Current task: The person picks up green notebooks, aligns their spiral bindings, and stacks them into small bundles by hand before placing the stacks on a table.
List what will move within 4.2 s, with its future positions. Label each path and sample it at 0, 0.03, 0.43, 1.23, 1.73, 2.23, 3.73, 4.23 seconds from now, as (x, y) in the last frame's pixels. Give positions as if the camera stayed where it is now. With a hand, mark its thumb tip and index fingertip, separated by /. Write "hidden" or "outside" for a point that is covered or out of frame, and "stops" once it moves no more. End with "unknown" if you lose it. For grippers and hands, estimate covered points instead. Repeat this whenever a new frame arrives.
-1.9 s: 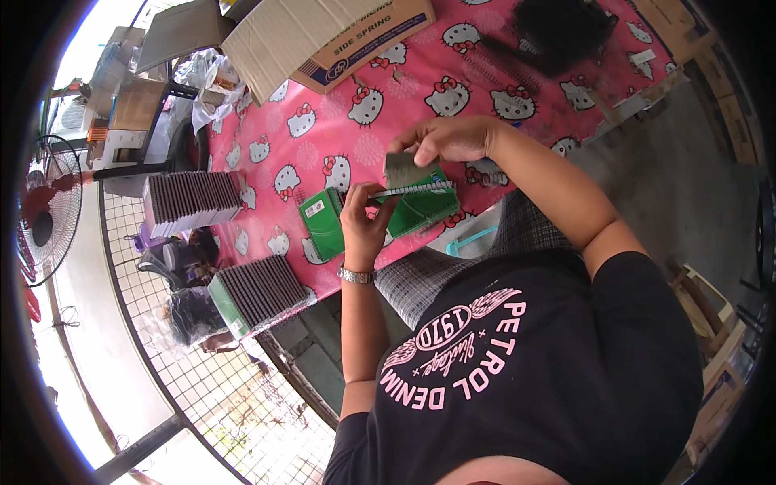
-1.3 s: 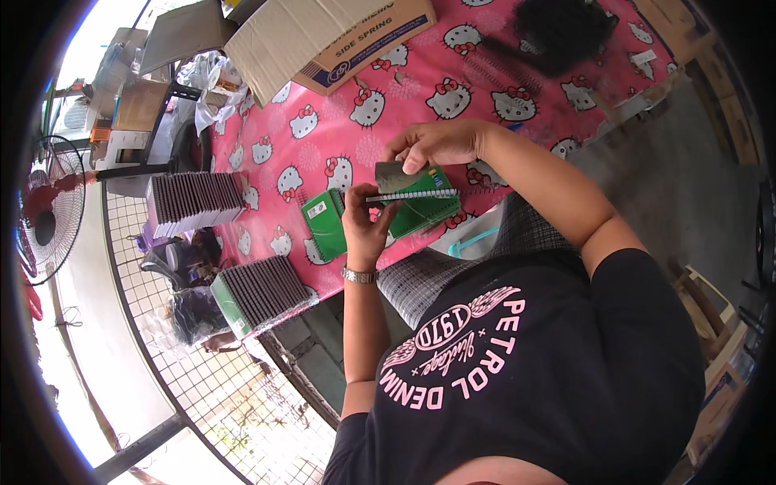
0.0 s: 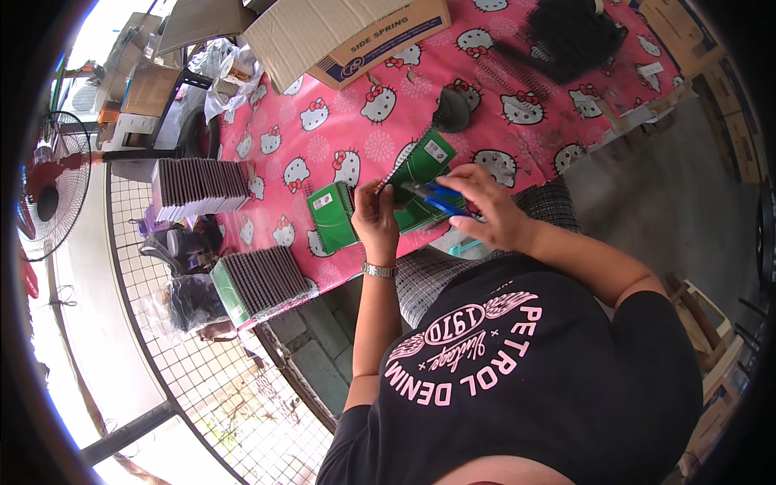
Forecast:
green spiral notebook: (416, 167) (419, 166) (409, 159) (360, 192) (333, 217) stops
green spiral notebook: (416, 215) (416, 215) (416, 215) (416, 215) (416, 215) (425, 189) (411, 185) (441, 184)
blue-handled pliers: (438, 198) (432, 200) (418, 214) (453, 190) (516, 168) stops
dark curved rubber pad: (451, 112) (451, 112) (451, 112) (451, 112) (451, 112) (451, 112) (438, 166) (458, 163)
left hand: (387, 187)/(383, 183) (386, 187)/(382, 184) (391, 195)/(385, 192) (337, 210)/(336, 199) (393, 198)/(386, 179) (413, 204)/(420, 187) (430, 196)/(413, 182) (443, 198)/(424, 179)
right hand: (455, 222)/(445, 177) (450, 226)/(438, 181) (438, 238)/(423, 190) (466, 210)/(455, 168) (498, 85)/(498, 74) (467, 150)/(456, 141) (450, 172)/(431, 163) (462, 185)/(441, 171)

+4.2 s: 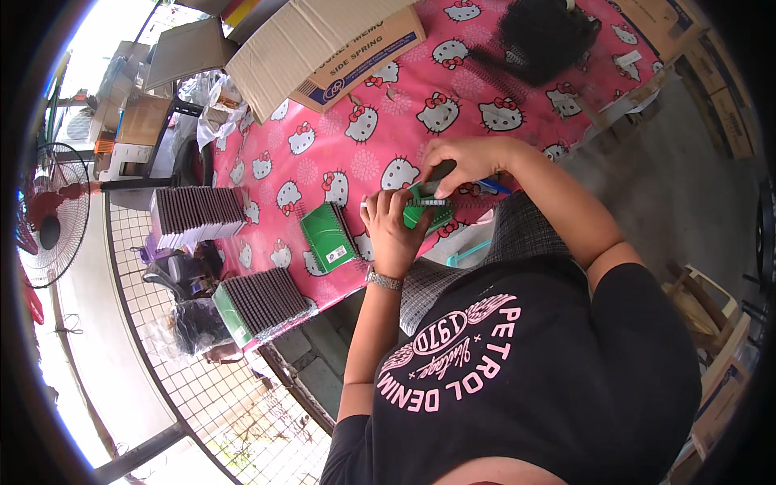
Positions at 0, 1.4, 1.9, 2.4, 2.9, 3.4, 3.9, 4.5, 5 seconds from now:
green spiral notebook: (410, 204) (382, 199) (379, 203) (376, 212) (397, 187) (401, 184) (324, 222) (319, 242) (319, 242)
green spiral notebook: (430, 217) (430, 217) (430, 217) (430, 217) (430, 217) (430, 217) (430, 217) (430, 217) (394, 211)
blue-handled pliers: (490, 186) (490, 186) (490, 186) (490, 186) (470, 183) (393, 232) (437, 185) (474, 164) (474, 164)
dark curved rubber pad: (436, 177) (421, 121) stops
black spiral coil: hidden hidden hidden hidden hidden hidden hidden (475, 62) (455, 94)
left hand: (427, 212)/(407, 196) (384, 203)/(377, 195) (382, 209)/(374, 200) (381, 211)/(365, 198) (380, 209)/(371, 201) (378, 221)/(372, 210) (321, 250)/(312, 247) (426, 234)/(425, 216) (414, 207)/(401, 199)
right hand: (443, 198)/(422, 186) (397, 191)/(398, 177) (387, 204)/(382, 187) (395, 219)/(397, 205) (482, 196)/(476, 165) (419, 248)/(400, 212) (454, 199)/(446, 166) (473, 92)/(471, 79) (459, 109)/(454, 91)

